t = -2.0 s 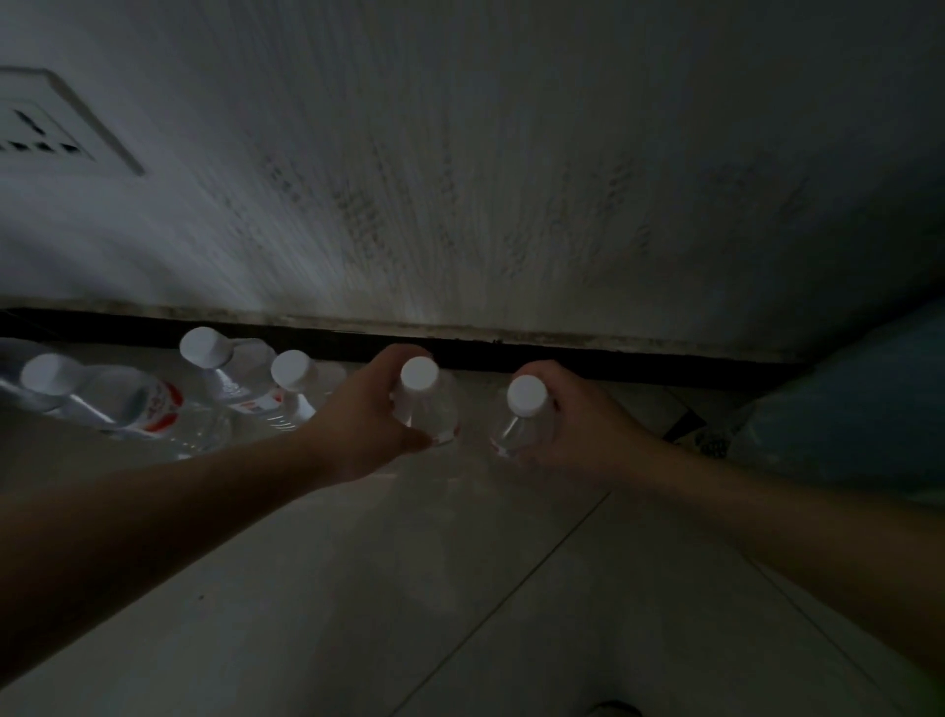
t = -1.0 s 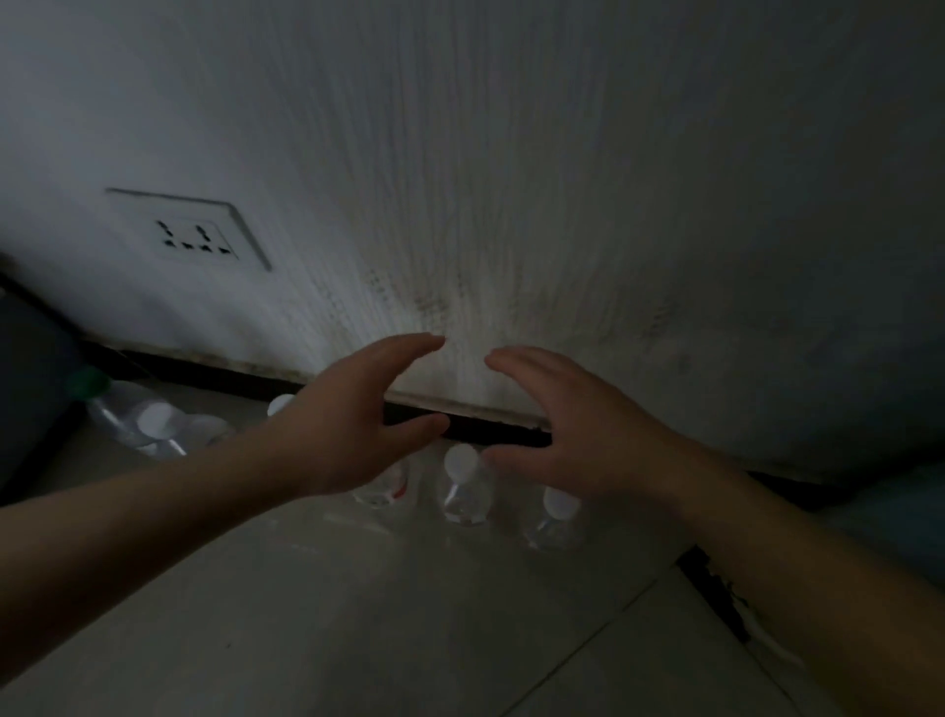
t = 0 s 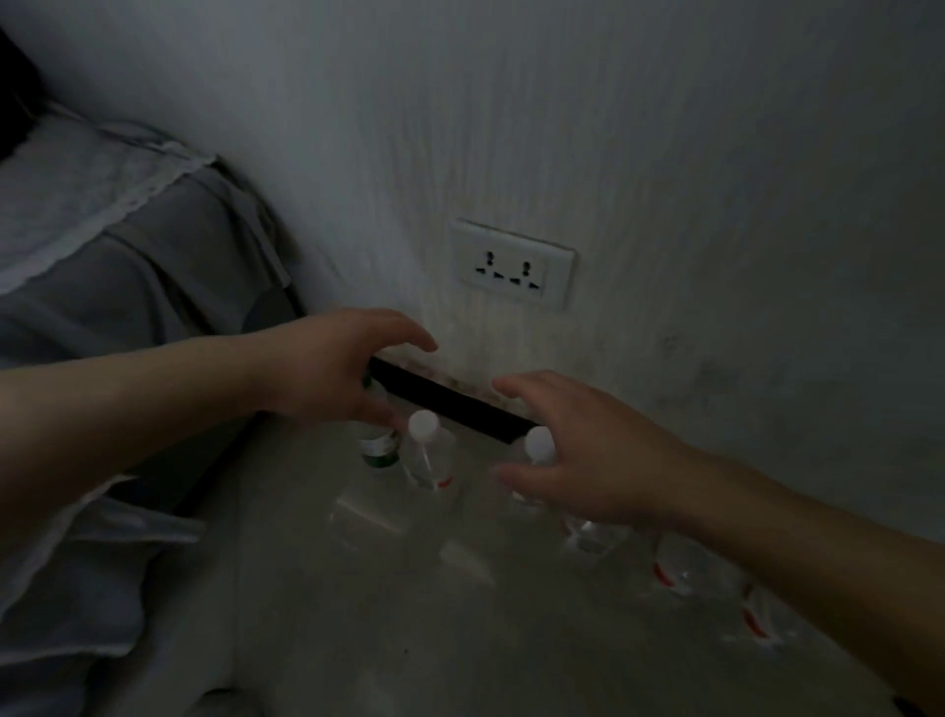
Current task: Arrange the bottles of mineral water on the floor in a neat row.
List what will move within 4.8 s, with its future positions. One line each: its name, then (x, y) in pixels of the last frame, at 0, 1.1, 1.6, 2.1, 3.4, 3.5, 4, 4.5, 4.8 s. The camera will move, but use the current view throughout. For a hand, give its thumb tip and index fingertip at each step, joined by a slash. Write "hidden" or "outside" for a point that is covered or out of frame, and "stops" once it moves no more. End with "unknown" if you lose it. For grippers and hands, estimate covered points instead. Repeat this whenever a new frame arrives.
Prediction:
green-capped water bottle: (378, 435) (352, 422) (357, 412) (366, 400) (355, 398) (357, 392) (357, 368) stops
white-capped red-label water bottle: (428, 452) (415, 452) (424, 442) (421, 423) (412, 413) (412, 408) (399, 380) stops
left hand: (412, 426)/(434, 349) (380, 395)/(375, 373) (368, 389)/(380, 372) (370, 378)/(391, 366) (372, 381)/(379, 352) (372, 373)/(379, 347) (371, 346)/(384, 317) stops
right hand: (484, 465)/(482, 368) (418, 440)/(406, 416) (422, 434)/(427, 416) (416, 400)/(436, 398) (419, 398)/(414, 377) (417, 393)/(418, 374) (407, 361)/(410, 347) stops

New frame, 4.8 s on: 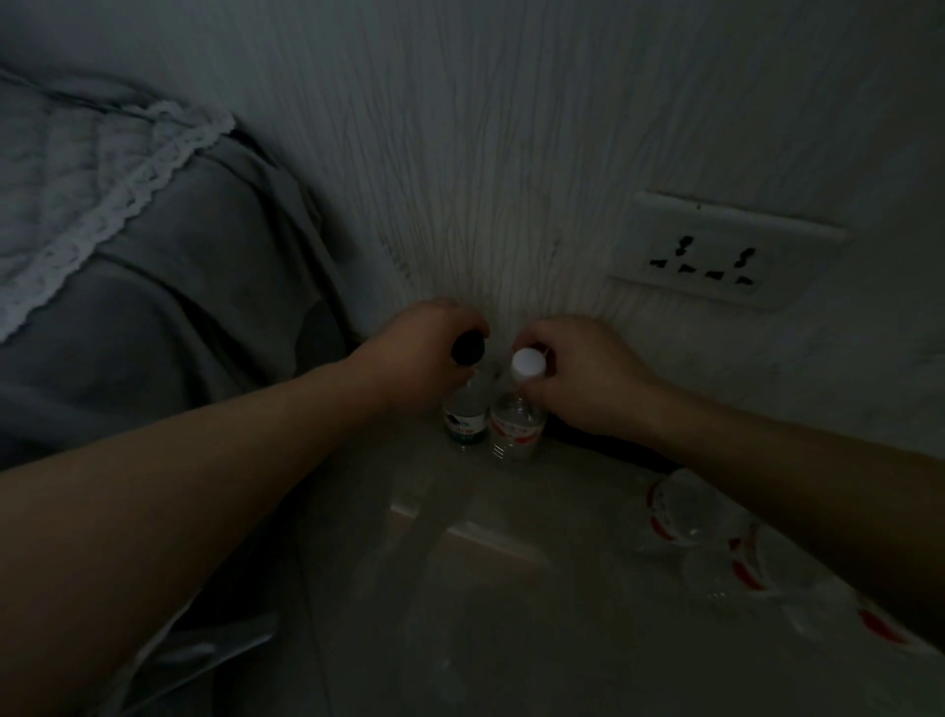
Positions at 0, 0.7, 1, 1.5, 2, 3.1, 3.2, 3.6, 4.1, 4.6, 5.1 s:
green-capped water bottle: (467, 404) (471, 407) (520, 397) stops
white-capped red-label water bottle: (518, 409) (522, 411) (569, 386) stops
white-capped red-label water bottle: (682, 509) (682, 509) (682, 509) (682, 509) (687, 505) (620, 474) (606, 478) (578, 502) (575, 494) (577, 500) (571, 470)
white-capped red-label water bottle: (768, 562) (768, 562) (768, 562) (768, 562) (767, 550) (708, 518) (692, 509) (661, 503) (666, 500) (660, 505) (661, 486)
left hand: (473, 370)/(485, 326) (475, 375)/(483, 322) (530, 364)/(524, 297) (692, 448)/(693, 358) (790, 535)/(773, 459) (668, 477)/(690, 448) (649, 476)/(674, 453) (607, 487)/(637, 478) (624, 501)/(606, 454) (650, 467)/(604, 442) (612, 460)/(611, 430)
right hand: (519, 378)/(517, 359) (513, 385)/(519, 354) (532, 387)/(545, 329) (736, 467)/(732, 390) (841, 566)/(818, 496) (768, 519)/(752, 487) (745, 506)/(738, 478) (687, 498)/(697, 468) (701, 515)/(689, 460) (722, 497)/(685, 480) (713, 498)/(679, 456)

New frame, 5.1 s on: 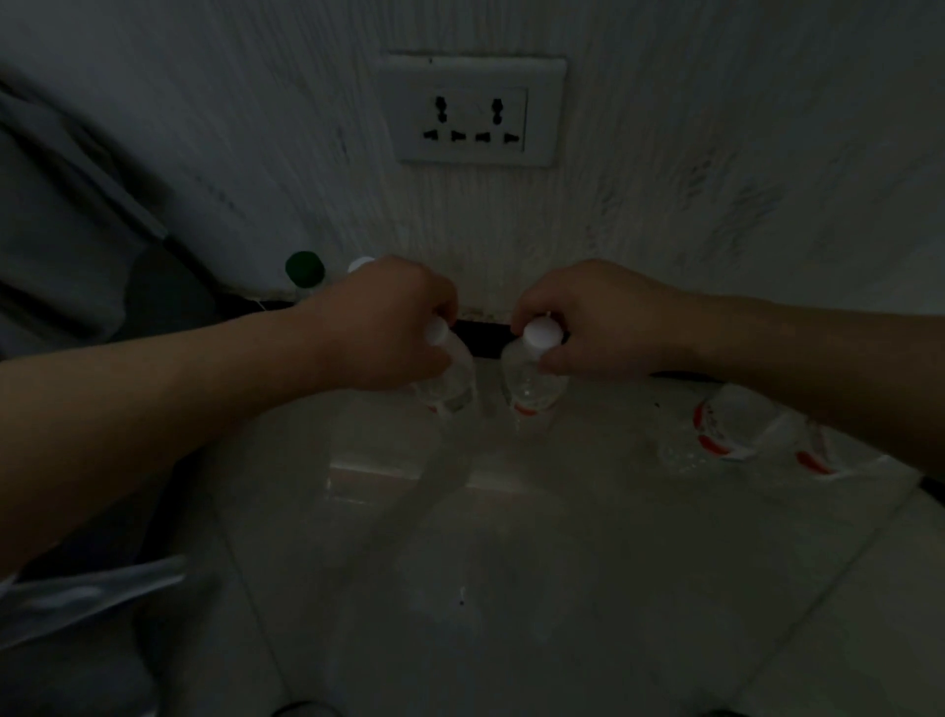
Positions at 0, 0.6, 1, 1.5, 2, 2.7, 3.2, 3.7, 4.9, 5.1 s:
white-capped red-label water bottle: (446, 373) (449, 385) (451, 380) (445, 378) (442, 346) (446, 338) stops
white-capped red-label water bottle: (533, 371) (525, 368) (529, 371) (524, 369) (501, 329) (496, 329) (495, 331) stops
left hand: (448, 344)/(450, 319) (418, 361)/(461, 351) (452, 367)/(465, 320) (454, 342)/(448, 315) (444, 307)/(456, 271) (442, 292)/(453, 267) (449, 311)/(458, 266) (445, 301)/(451, 276) (452, 301)/(458, 258) (455, 307)/(457, 255)
right hand: (540, 359)/(511, 329) (530, 350)/(510, 324) (533, 354)/(513, 327) (526, 350)/(505, 324) (497, 298)/(489, 278) (493, 295)/(488, 279) (494, 294)/(484, 277) (495, 294)/(491, 286) (500, 309)/(495, 283) (497, 314)/(494, 277)

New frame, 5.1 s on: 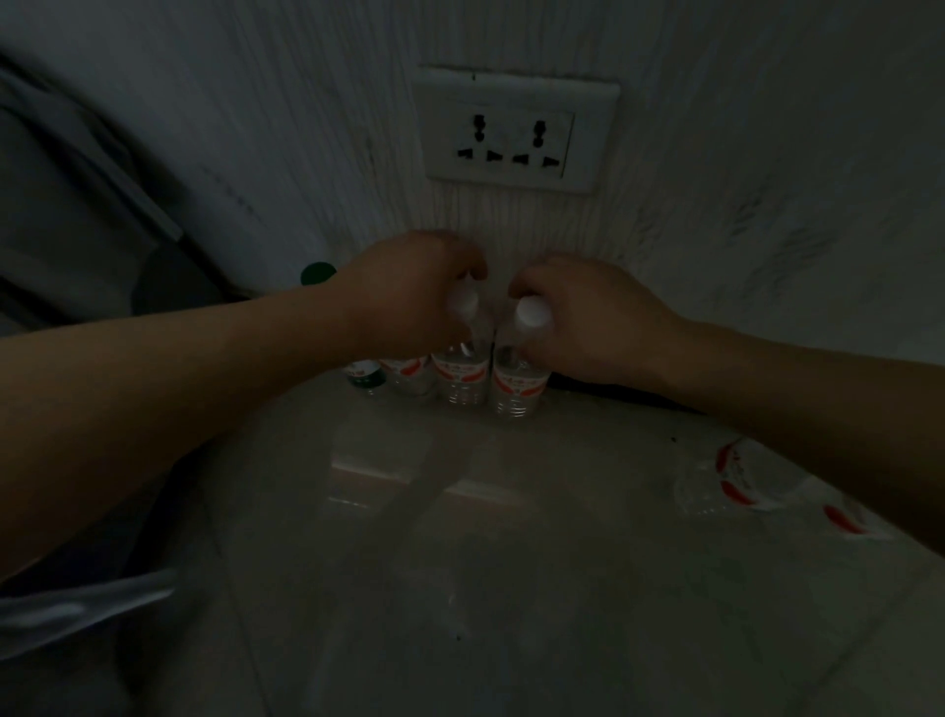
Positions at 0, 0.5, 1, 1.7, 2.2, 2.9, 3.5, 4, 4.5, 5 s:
white-capped red-label water bottle: (462, 355) (482, 392) stops
white-capped red-label water bottle: (521, 361) (528, 397) stops
white-capped red-label water bottle: (754, 476) (754, 476) (754, 476) (759, 467) (747, 463) (641, 403) (587, 396) stops
white-capped red-label water bottle: (855, 516) (855, 516) (855, 516) (876, 498) (868, 494) (755, 422) (682, 402) (675, 400) stops
left hand: (473, 331)/(478, 275) (499, 335)/(509, 251) (656, 387)/(676, 295) (858, 476)/(861, 419) (837, 468)/(832, 430) (685, 383)/(709, 354) (605, 379)/(636, 363) (619, 383)/(642, 334) (658, 354)/(618, 325) (633, 362)/(628, 332)
right hand: (518, 341)/(516, 301) (555, 359)/(560, 280) (735, 415)/(724, 323) (926, 505)/(901, 423) (936, 508)/(920, 460) (796, 406)/(792, 370) (697, 377)/(713, 346) (682, 371)/(703, 348) (712, 382)/(669, 354) (709, 363)/(672, 339)

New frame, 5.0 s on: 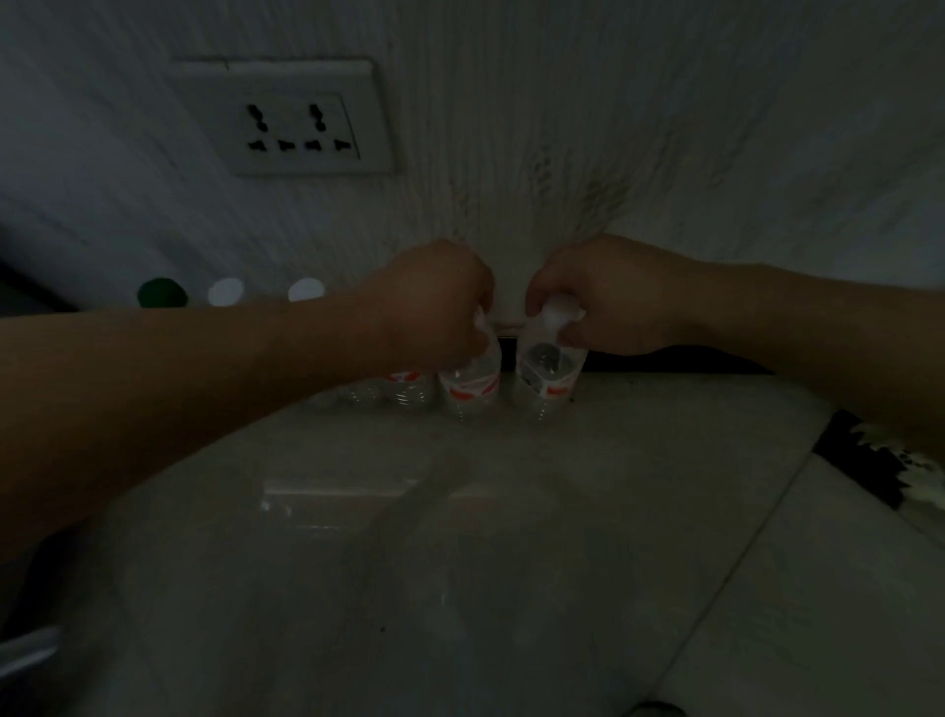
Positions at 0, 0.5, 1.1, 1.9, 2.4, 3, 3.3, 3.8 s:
white-capped red-label water bottle: (471, 371) (468, 371) (472, 371) (475, 363) (464, 354) stops
white-capped red-label water bottle: (549, 361) (541, 355) (539, 349) (541, 344) (525, 343) (516, 344) stops
left hand: (486, 329)/(482, 301) (469, 339)/(495, 316) (511, 328)/(485, 296) (486, 322)/(492, 295) (461, 315)/(488, 295) (445, 325)/(477, 307) (442, 327)/(476, 308) (455, 338)/(482, 297)
right hand: (554, 319)/(524, 302) (544, 317)/(524, 290) (537, 326)/(518, 291) (537, 323)/(520, 280) (524, 316)/(512, 281) (517, 305)/(508, 280) (510, 314)/(507, 286) (509, 316)/(516, 306)

